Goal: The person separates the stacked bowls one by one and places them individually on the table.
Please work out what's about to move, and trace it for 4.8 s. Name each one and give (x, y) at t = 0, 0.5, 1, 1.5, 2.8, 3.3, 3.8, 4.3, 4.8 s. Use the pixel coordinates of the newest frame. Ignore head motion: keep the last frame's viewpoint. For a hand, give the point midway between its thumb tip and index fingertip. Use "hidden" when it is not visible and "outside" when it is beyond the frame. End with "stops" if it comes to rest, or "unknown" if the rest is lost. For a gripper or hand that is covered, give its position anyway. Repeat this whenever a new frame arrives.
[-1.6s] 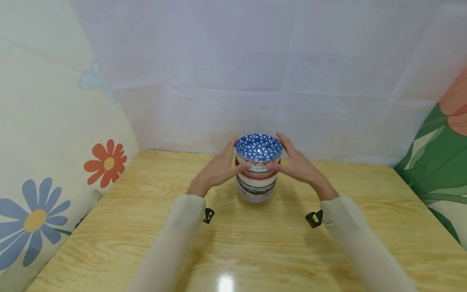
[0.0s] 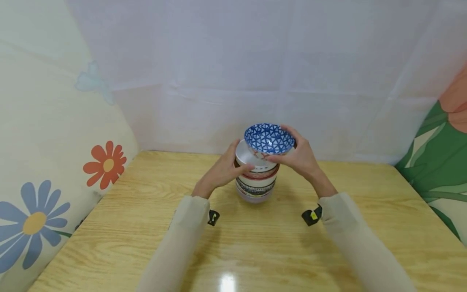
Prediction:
blue geometric patterned bowl: (269, 141) (289, 137) (308, 147) (308, 166) (298, 189) stops
right hand: (267, 141) (289, 136) (307, 147) (307, 167) (297, 187) (297, 190) (298, 191) (298, 189) (295, 180)

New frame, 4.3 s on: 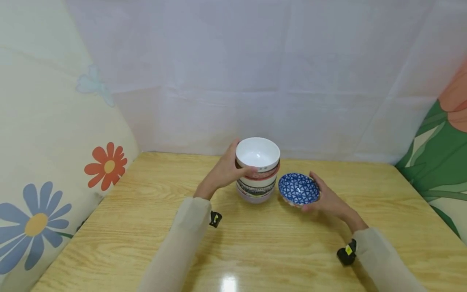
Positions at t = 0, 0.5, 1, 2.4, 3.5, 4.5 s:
white bowl: (258, 154) (258, 154) (258, 154) (258, 154) (262, 146) (294, 142)
right hand: (298, 189) (295, 180) (284, 168) (255, 153) (261, 144) (293, 140)

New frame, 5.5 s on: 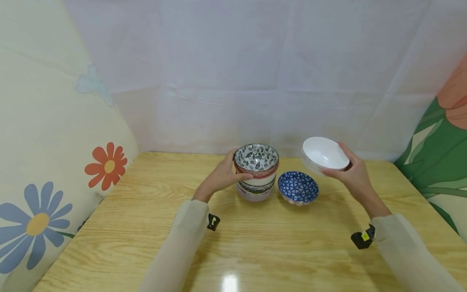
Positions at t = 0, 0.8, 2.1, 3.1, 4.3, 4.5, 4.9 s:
white bowl: (325, 156) (344, 171) (345, 187) (345, 191) stops
right hand: (325, 154) (344, 169) (345, 183) (344, 190) (338, 177) (331, 172) (314, 168)

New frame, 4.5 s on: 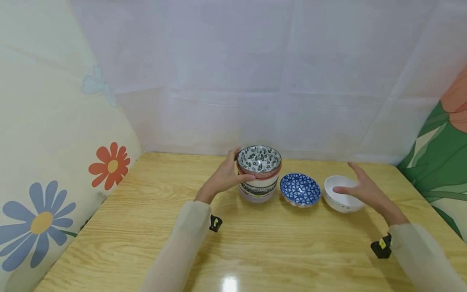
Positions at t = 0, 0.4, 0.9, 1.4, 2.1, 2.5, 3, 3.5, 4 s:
right hand: (333, 174) (316, 170) (299, 162) unknown

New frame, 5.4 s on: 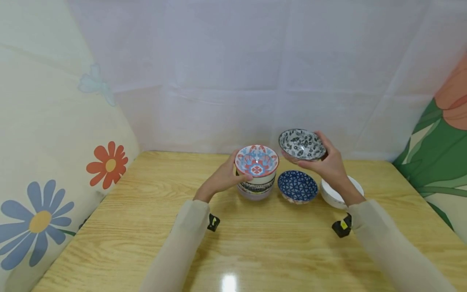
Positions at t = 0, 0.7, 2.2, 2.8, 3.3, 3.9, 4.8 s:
black floral bowl with reddish outside: (302, 147) (332, 159) (383, 180) (389, 190) (388, 193) stops
right hand: (298, 146) (328, 157) (385, 179) (389, 188) (391, 189) (389, 189) (386, 196)

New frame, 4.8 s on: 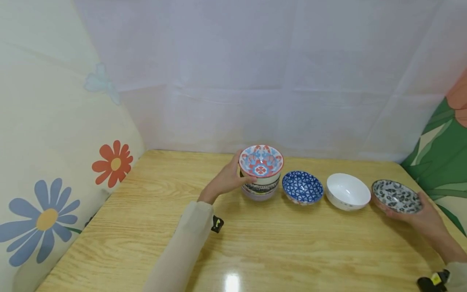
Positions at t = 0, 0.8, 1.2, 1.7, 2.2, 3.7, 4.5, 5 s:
red and light blue patterned bowl: (261, 162) (261, 162) (261, 162) (261, 162) (261, 162) (261, 162) (262, 160) (268, 153)
right hand: (394, 198) (398, 199) (405, 191) (385, 176) (348, 165) (262, 161) (261, 160) (268, 154)

